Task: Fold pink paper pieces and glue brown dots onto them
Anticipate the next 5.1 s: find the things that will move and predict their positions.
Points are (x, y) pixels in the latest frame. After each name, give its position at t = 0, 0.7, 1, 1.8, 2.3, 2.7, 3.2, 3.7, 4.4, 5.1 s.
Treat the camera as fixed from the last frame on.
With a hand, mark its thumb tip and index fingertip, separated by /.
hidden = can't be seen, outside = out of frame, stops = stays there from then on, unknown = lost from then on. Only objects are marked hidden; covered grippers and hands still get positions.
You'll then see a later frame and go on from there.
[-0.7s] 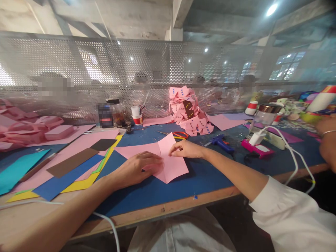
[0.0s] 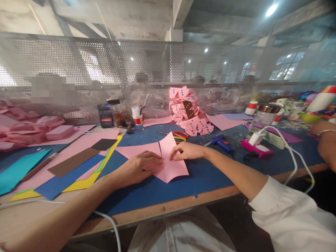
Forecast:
left hand: (156, 168)/(165, 165) (157, 169)/(166, 167) (158, 170)/(166, 167) (159, 171)/(167, 168) (159, 173)/(167, 170) (159, 172)/(167, 169) (161, 174)/(168, 173) (160, 174)/(168, 173) (160, 174)/(168, 175) (158, 176)/(168, 177)
right hand: (175, 159)/(171, 161) (174, 156)/(171, 156) (176, 161)/(171, 161) (176, 160)/(172, 161) (178, 164)/(172, 163) (179, 164)/(173, 163) (179, 163)/(173, 163) (182, 166)/(175, 166) stops

